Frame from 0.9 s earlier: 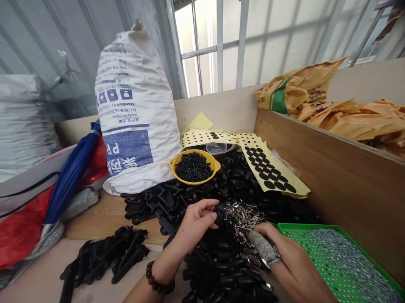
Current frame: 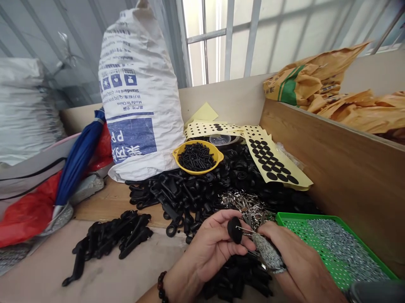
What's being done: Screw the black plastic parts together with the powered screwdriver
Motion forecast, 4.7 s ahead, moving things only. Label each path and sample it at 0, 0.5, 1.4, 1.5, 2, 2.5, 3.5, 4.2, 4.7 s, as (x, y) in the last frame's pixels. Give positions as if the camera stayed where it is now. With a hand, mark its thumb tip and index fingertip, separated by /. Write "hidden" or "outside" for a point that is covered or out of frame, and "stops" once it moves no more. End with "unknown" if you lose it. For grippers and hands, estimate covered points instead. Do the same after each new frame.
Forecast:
hand tool with grey wrapped handle: (268, 252) (268, 255) (265, 265) (259, 267) (274, 271) (279, 283) outside outside outside
round black plastic base cap: (235, 230) (236, 232) (236, 240) (245, 248) (240, 243) (254, 259) (276, 291) outside outside
left hand: (240, 235)/(241, 217) (244, 230)/(240, 216) (239, 251)/(248, 227) (242, 253)/(254, 230) (241, 243)/(243, 229) (254, 263)/(255, 244) (282, 297)/(279, 274) outside outside
right hand: (268, 244)/(258, 246) (271, 243)/(255, 243) (272, 256)/(258, 264) (266, 253)/(253, 260) (265, 256)/(254, 256) (284, 271)/(262, 253) outside/(278, 276) outside/(283, 299) outside

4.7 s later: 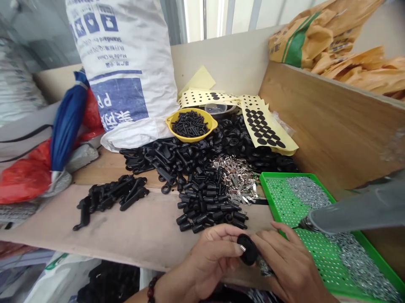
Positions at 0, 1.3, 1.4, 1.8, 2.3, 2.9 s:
hand tool with grey wrapped handle: (264, 266) (263, 275) (267, 270) (258, 268) (263, 271) (257, 276)
round black plastic base cap: (247, 249) (244, 257) stops
left hand: (248, 254)/(248, 240) (246, 259)/(244, 247) (249, 260)/(246, 249) (249, 259)/(247, 249) (246, 255)/(244, 245) (249, 255)/(244, 246)
right hand: (270, 256)/(248, 240) (271, 280)/(246, 257) (269, 275)/(248, 259) (259, 267)/(248, 262) (263, 271)/(247, 256) (266, 278)/(242, 257)

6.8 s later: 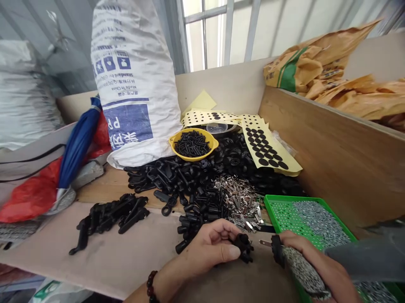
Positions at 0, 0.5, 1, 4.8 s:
hand tool with grey wrapped handle: (302, 269) (305, 280) (303, 292) hidden
round black plastic base cap: (277, 250) (279, 260) (277, 269) hidden
black plastic cylinder sleeve: (244, 247) (255, 254) (254, 260) hidden
left hand: (242, 254)/(247, 242) (252, 245)/(261, 253) (251, 243)/(261, 258) (164, 205)/(170, 206)
right hand: (282, 256)/(270, 247) (292, 268)/(267, 252) (282, 286)/(264, 262) unknown

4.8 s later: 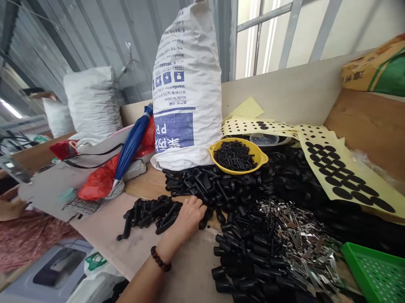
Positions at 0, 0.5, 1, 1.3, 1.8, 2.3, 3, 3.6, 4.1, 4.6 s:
black plastic cylinder sleeve: hidden hidden hidden (344, 294) (353, 293) (364, 293) hidden hidden hidden hidden
black plastic lever handle: (205, 218) (259, 250) outside outside outside outside outside outside outside outside
left hand: (200, 212)/(205, 214) (256, 254)/(273, 244) (326, 302)/(321, 284) outside/(321, 277) outside/(329, 277) outside/(350, 282) outside outside outside outside

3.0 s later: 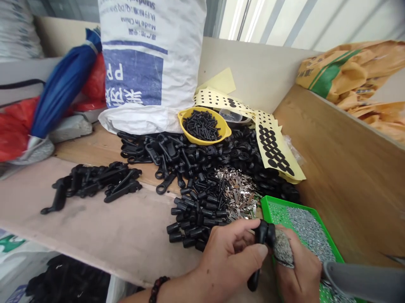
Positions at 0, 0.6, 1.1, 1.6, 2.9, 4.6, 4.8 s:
hand tool with grey wrapped handle: (283, 248) (280, 276) outside outside outside hidden hidden
black plastic lever handle: (258, 254) (248, 243) (267, 275) (268, 273) (295, 297) stops
grey powered screwdriver: (370, 284) (370, 284) (370, 284) outside hidden hidden hidden
left hand: (264, 253)/(275, 240) (252, 251)/(262, 239) (283, 289)/(291, 281) (287, 266)/(278, 264) outside/(296, 297) (300, 302)/(301, 302) (297, 301)/outside
right hand: (276, 243)/(267, 236) (265, 260)/(258, 257) (293, 293)/outside outside/(399, 266) outside unknown

